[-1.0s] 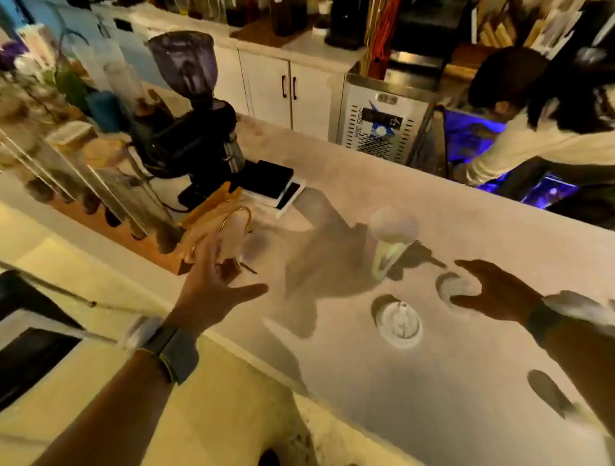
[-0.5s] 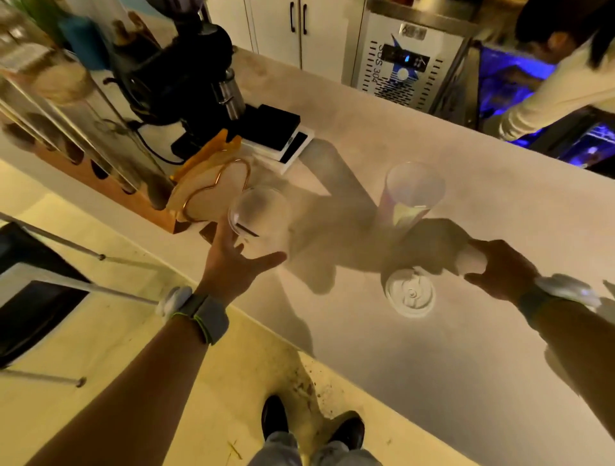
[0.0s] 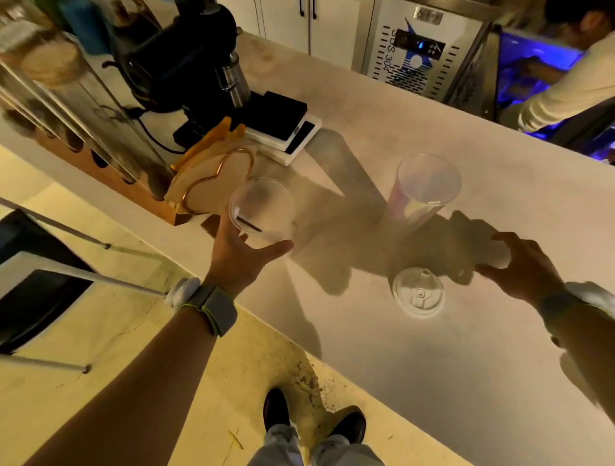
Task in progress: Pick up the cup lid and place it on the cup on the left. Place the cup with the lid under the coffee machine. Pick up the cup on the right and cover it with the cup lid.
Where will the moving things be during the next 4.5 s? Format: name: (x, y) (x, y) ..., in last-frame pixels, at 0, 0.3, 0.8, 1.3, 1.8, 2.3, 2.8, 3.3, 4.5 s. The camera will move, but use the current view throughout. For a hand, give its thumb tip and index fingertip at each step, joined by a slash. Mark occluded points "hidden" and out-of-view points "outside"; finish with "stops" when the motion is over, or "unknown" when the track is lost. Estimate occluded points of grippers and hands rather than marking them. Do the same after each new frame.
clear plastic cup: (261, 217) (264, 219) (271, 260) (258, 273) (258, 282) (259, 277) (258, 194) (345, 57) (332, 108)
translucent cup lid: (493, 254) (455, 290) (265, 233) (253, 256) (251, 260) (253, 257) (265, 172) (344, 11) (335, 71)
left hand: (288, 244)/(248, 194) (291, 239)/(253, 198) (302, 281)/(270, 226) (295, 280)/(268, 233) (289, 285)/(271, 245) (287, 285)/(270, 239) (282, 219)/(261, 163) (361, 60)/(345, 12) (357, 156)/(330, 135)
right hand: (474, 267)/(492, 238) (430, 312)/(447, 267) (245, 255)/(243, 199) (232, 273)/(238, 229) (229, 275)/(241, 240) (228, 265)/(239, 232) (289, 151)/(276, 100) (344, 74)/(339, 11) (402, 156)/(406, 132)

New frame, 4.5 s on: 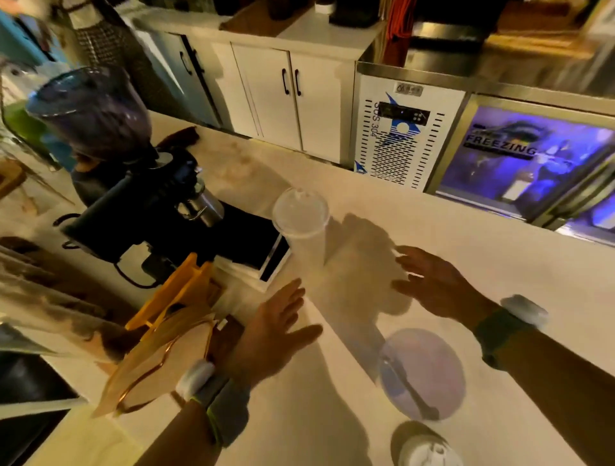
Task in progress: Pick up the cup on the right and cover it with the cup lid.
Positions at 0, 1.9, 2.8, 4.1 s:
iridescent pinkish cup: (420, 375) hidden outside (279, 293)
white sip lid: (430, 454) outside outside (283, 256)
right hand: (391, 287)/(393, 253) outside outside (281, 306)/(297, 267)

